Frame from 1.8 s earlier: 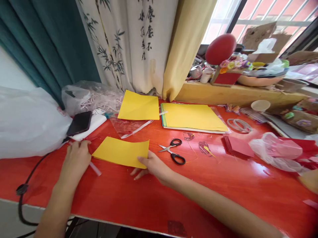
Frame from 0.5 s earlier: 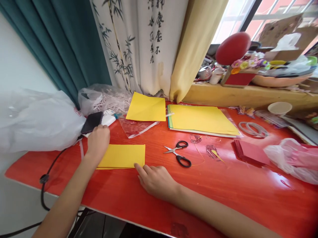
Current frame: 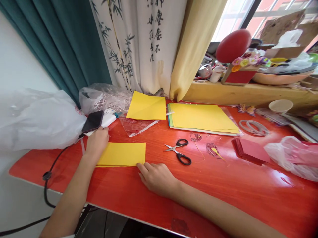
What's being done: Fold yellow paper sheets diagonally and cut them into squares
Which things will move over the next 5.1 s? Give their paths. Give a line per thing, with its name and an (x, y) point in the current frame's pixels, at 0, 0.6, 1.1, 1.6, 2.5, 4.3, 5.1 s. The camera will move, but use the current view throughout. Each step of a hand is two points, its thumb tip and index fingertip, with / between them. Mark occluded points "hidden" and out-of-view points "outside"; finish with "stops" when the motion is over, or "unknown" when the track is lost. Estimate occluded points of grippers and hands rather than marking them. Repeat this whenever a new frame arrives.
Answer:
stack of yellow paper strips: (120, 155) (120, 155) (110, 151) (106, 158) (106, 157) (130, 143) (117, 145)
left hand: (106, 133)/(107, 130) (103, 124)/(108, 122) (121, 141)/(121, 135) (124, 141)/(120, 142) (123, 140)/(119, 147) (83, 126)/(88, 124) (116, 133)/(115, 131)
right hand: (143, 173)/(140, 169) (134, 181)/(131, 164) (136, 161)/(137, 145) (141, 152)/(141, 148) (141, 155)/(141, 149) (149, 144)/(145, 141) (171, 159)/(166, 145)

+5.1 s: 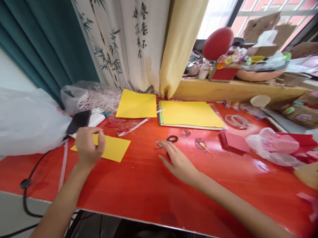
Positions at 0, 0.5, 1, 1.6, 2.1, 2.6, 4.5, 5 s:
large yellow paper sheet: (190, 114) (190, 114) (192, 113) (192, 113) (200, 115) (220, 128) (229, 123) (227, 123)
black-handled scissors: (169, 141) (169, 141) (169, 141) (169, 141) (169, 141) (172, 142) (147, 131) (147, 131)
left hand: (103, 134)/(102, 132) (180, 124)/(181, 118) (176, 122)/(177, 118) (176, 122)/(176, 117) (193, 109)/(191, 109) (175, 160)/(178, 156) (204, 138)/(204, 140) (205, 144)/(203, 146)
right hand: (160, 156)/(156, 143) (169, 159)/(168, 143) (169, 159)/(167, 145) (169, 159)/(167, 145) (206, 129)/(194, 125) (241, 126)/(240, 123) (250, 126)/(240, 128) (247, 127)/(235, 128)

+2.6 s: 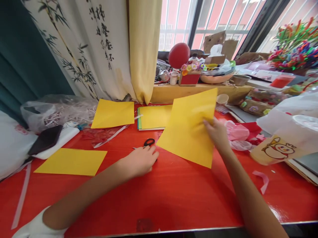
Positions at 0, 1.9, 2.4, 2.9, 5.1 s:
large yellow paper sheet: (190, 127) (197, 122) (195, 122) (196, 122) (152, 153)
black-handled scissors: (147, 146) (122, 138) stops
left hand: (150, 163)/(153, 158) (177, 138)/(178, 139) (180, 143)/(178, 145) (174, 142)/(174, 143) unknown
right hand: (203, 123)/(203, 120) (210, 122)/(204, 124) (209, 123)/(200, 125) (210, 123)/(204, 121) (168, 140)/(164, 138)

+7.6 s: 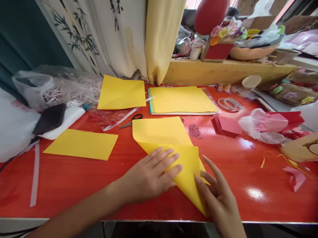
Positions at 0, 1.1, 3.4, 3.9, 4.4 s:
large yellow paper sheet: (169, 152) (166, 152) (169, 146) (167, 146) (170, 145)
left hand: (171, 181)/(178, 166) (181, 187)/(184, 167) (183, 173)/(186, 157) (193, 196)/(206, 192) (194, 198)/(207, 196)
right hand: (198, 176)/(203, 159) (208, 191)/(200, 170) (220, 229)/(211, 222) (221, 230)/(210, 224) outside/(227, 222)

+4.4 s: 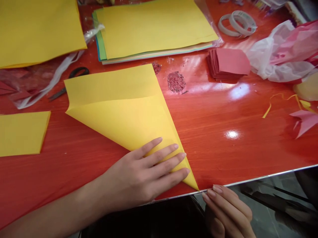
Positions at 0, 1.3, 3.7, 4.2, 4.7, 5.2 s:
left hand: (168, 178)/(186, 171) (173, 184)/(191, 163) (168, 166)/(182, 148) stops
right hand: (219, 217)/(208, 198) (199, 179)/(200, 169) unknown

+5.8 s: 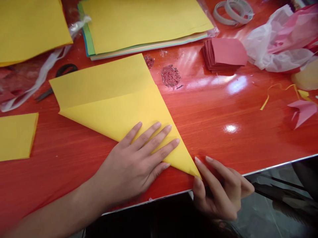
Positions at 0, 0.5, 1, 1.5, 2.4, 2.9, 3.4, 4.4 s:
right hand: (197, 174)/(198, 160) (196, 169)/(196, 161) (196, 170)/(192, 162) (193, 172)/(198, 165) (199, 167)/(202, 168) (199, 167)/(201, 171) (194, 166)/(199, 167) (194, 165)/(197, 174)

